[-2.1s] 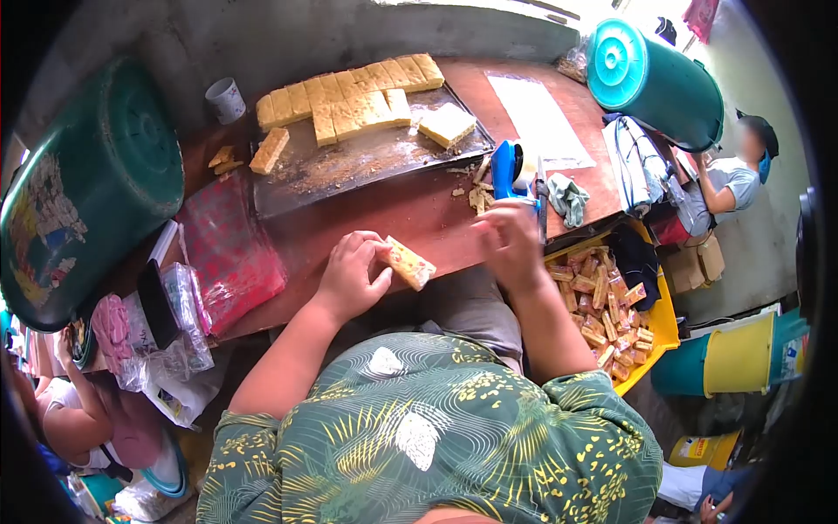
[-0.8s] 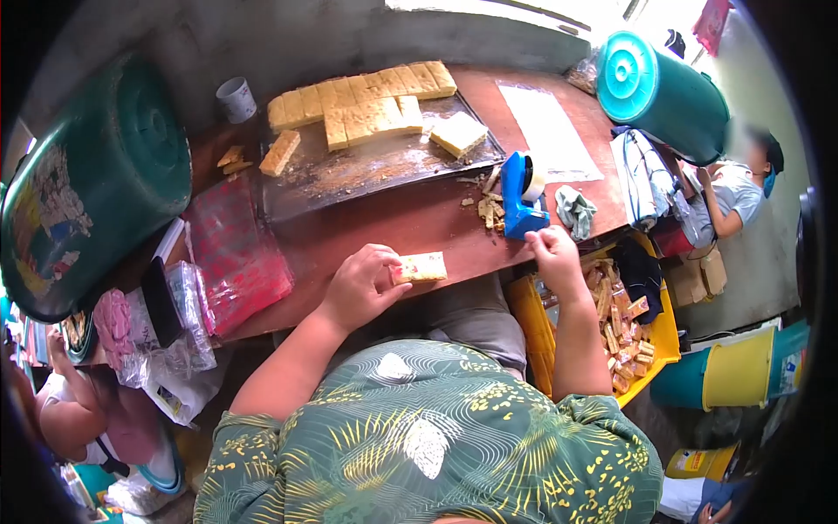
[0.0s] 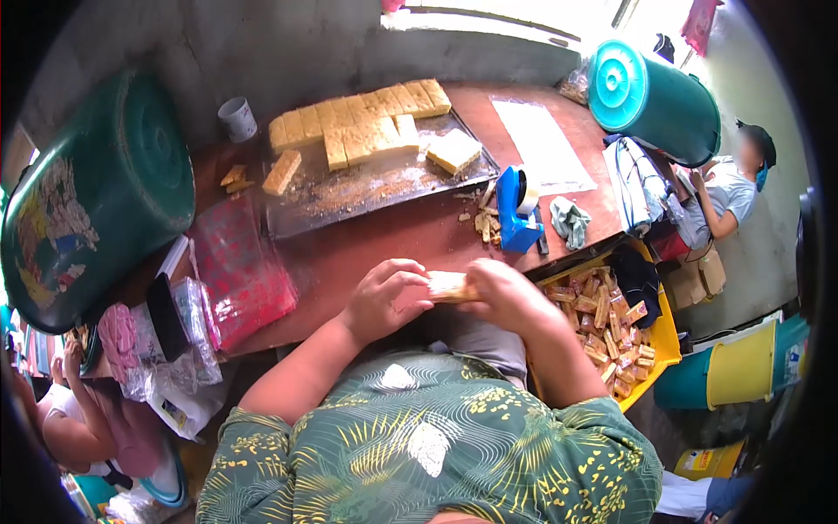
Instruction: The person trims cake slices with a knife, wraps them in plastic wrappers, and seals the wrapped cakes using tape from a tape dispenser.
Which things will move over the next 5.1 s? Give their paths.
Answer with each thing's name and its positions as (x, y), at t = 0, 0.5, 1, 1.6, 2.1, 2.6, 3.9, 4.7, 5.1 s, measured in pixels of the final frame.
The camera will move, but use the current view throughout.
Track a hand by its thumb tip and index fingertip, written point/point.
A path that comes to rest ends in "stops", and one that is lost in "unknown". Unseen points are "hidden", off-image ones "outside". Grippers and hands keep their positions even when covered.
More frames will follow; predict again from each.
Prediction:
yellow cake slice: (437, 96) (437, 96) (436, 96) (428, 87) (398, 209) (399, 226) (408, 252) (418, 248) (416, 251)
black-handled knife: (541, 232) (541, 232) (541, 232) (541, 232) (541, 232) (541, 232) (463, 250) (451, 259) (444, 253)
left hand: (426, 298)/(418, 280) (404, 235)/(404, 230) (397, 229)/(399, 221) (396, 223)/(396, 217) (393, 222)/(391, 193) (407, 245)/(400, 207) (417, 238)/(414, 230) (421, 258)/(420, 236) (420, 258)/(422, 236)
right hand: (468, 308)/(476, 286) (484, 175)/(488, 160) (423, 91)/(445, 88) (427, 86)/(437, 78) (408, 236)/(402, 186) (544, 223)/(545, 214) (483, 284)/(486, 272) (470, 302)/(464, 263) (465, 294)/(455, 255)

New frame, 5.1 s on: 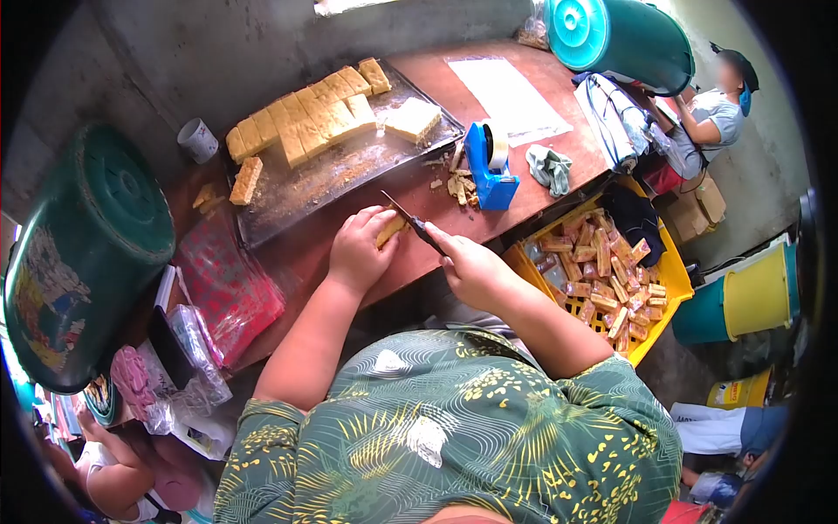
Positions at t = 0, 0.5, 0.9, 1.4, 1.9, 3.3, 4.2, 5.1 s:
yellow cake slice: (389, 229) (389, 230) (392, 225) (389, 233) (348, 232) (359, 248) (358, 242) (423, 176)
black-handled knife: (416, 225) (415, 229) (414, 234) (461, 220) (418, 243) (441, 211) hidden (523, 193)
small cake trimming: hidden hidden (401, 214) (424, 209) (411, 204) stops
left hand: (395, 235)/(392, 213) (396, 236)/(394, 213) (397, 235)/(392, 212) (394, 241)/(382, 216) (328, 214)/(346, 196) (343, 224)/(361, 205) (331, 219)/(345, 206) (233, 285)/(222, 291)
right hand: (447, 263)/(429, 225) (441, 261)/(423, 225) (443, 267)/(423, 234) (479, 260)/(468, 222) (448, 283)/(431, 248) (459, 241)/(448, 218) (507, 179)/(512, 161) (420, 201)/(428, 160)

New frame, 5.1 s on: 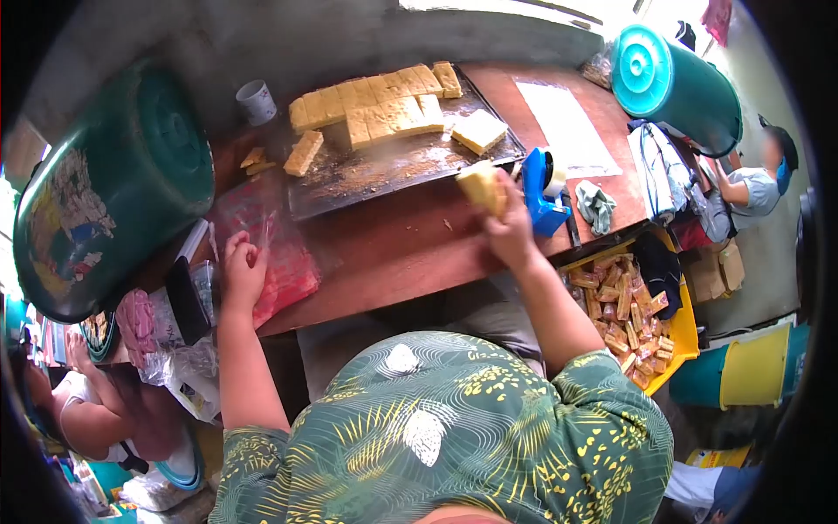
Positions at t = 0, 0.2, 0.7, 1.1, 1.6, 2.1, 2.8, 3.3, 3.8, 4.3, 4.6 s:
yellow cake slice: (483, 189) (499, 190) (494, 206) (492, 204) (420, 250) (398, 264) (401, 264) (393, 264) (402, 268) stops
clear plastic wrapper with red print: (262, 246) (265, 248) (267, 251) (345, 241) (382, 269) (394, 268) (401, 267) (396, 264) (403, 264) stops
left hand: (268, 253)/(255, 256) (264, 251)/(256, 257) (251, 252)/(256, 256) (379, 249)/(380, 248) (385, 296)/(363, 247) (380, 281)/(359, 241) (382, 243)/(384, 218) (398, 273)/(401, 227) (367, 269)/(370, 260) (360, 279)/(355, 276) (365, 275)/(362, 273)
right hand: (476, 211)/(491, 173) (493, 209)/(508, 171) (507, 212)/(488, 193) (505, 208)/(483, 194) (431, 269)/(413, 221) (413, 278)/(390, 239) (426, 285)/(423, 277) (415, 270)/(415, 263) (427, 246)/(426, 250) (431, 260)/(436, 250) (440, 258)/(435, 252)

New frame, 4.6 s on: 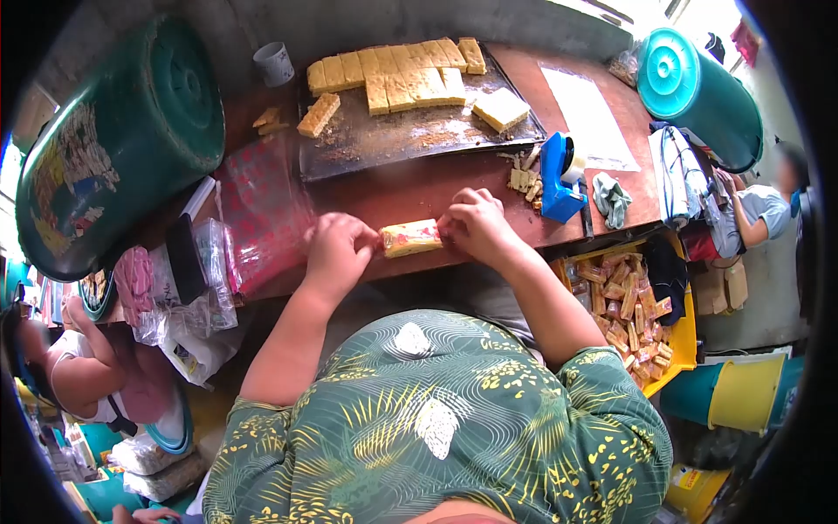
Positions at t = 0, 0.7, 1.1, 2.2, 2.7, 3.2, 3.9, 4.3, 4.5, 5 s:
yellow cake slice: (411, 237) (412, 236) (433, 228) (438, 242) (433, 238) (445, 251) (446, 245) (436, 248) (445, 250) (625, 248)
clear plastic wrapper with red print: (411, 237) (412, 236) (435, 230) (438, 242) (433, 238) (445, 251) (446, 245) (436, 248) (445, 250) (625, 248)
left hand: (372, 242)/(369, 240) (401, 261)/(377, 233) (420, 238)/(421, 205) (438, 269)/(432, 216) (430, 263)/(431, 216) (424, 259)/(429, 231) (434, 261)/(428, 236) (438, 266)/(432, 238) (437, 270)/(431, 239) (470, 179)/(476, 174)
right hand: (450, 232)/(446, 225) (430, 291)/(439, 242) (449, 252)/(439, 230) (571, 202)/(576, 211) (443, 281)/(449, 264) (569, 185)/(582, 177) (571, 215)/(568, 226) (422, 253)/(439, 250) (454, 254)/(476, 244) (632, 226)/(639, 216)

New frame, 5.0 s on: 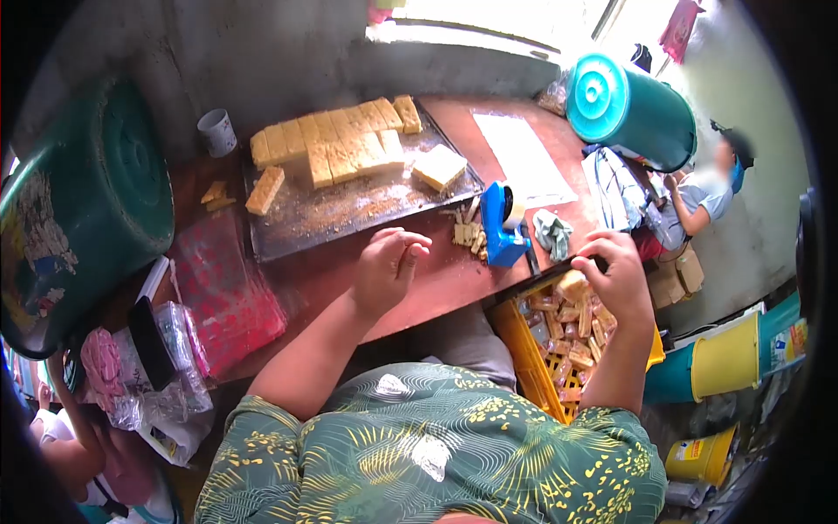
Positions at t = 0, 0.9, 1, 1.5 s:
yellow cake slice: (407, 114) (407, 113) (408, 108) (426, 106)
left hand: (419, 248)/(424, 242) (425, 260)/(435, 249) (423, 259)/(436, 241) (413, 259)/(433, 228)
right hand: (576, 263)/(582, 253) (414, 130)/(414, 101) (418, 124)/(415, 99) (438, 113)/(432, 104)

